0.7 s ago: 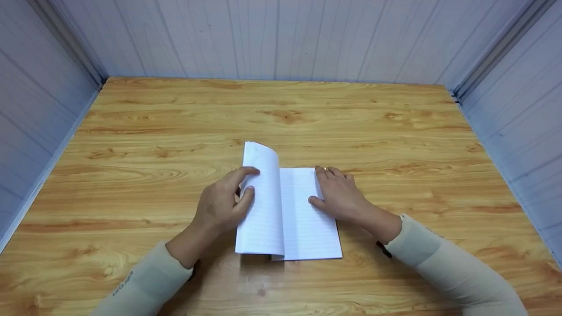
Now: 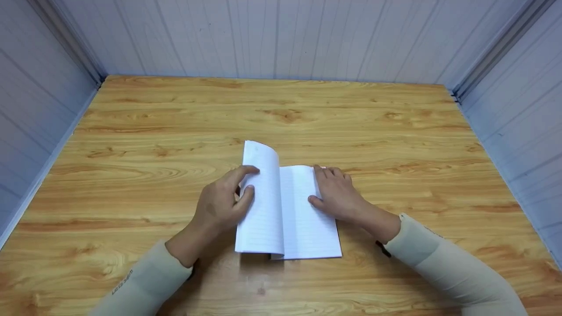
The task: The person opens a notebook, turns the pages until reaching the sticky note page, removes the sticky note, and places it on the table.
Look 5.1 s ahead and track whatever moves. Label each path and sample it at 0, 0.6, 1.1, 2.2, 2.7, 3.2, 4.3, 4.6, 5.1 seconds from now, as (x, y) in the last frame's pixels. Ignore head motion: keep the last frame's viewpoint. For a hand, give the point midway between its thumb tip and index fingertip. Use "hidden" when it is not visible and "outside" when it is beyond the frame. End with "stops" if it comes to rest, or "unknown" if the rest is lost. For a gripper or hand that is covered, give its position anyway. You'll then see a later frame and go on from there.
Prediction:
right hand: (309, 180) (308, 180) (308, 179) (309, 166) (309, 170) (305, 178) (282, 195) (277, 196) (286, 192)

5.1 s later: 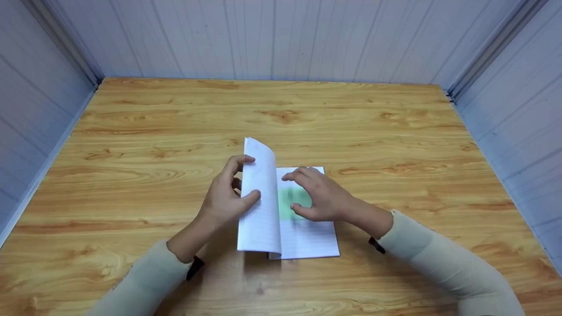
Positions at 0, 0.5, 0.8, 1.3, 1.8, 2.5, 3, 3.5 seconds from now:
green sticky note: (292, 202) (290, 203) (290, 202) (288, 200) (288, 191) (308, 174) (340, 178) (344, 181)
left hand: (253, 175) (246, 175) (245, 175) (245, 175) (246, 174) (243, 173) (236, 174) (225, 176)
right hand: (284, 192) (286, 202) (285, 201) (285, 199) (289, 190) (305, 172) (338, 177) (346, 182)

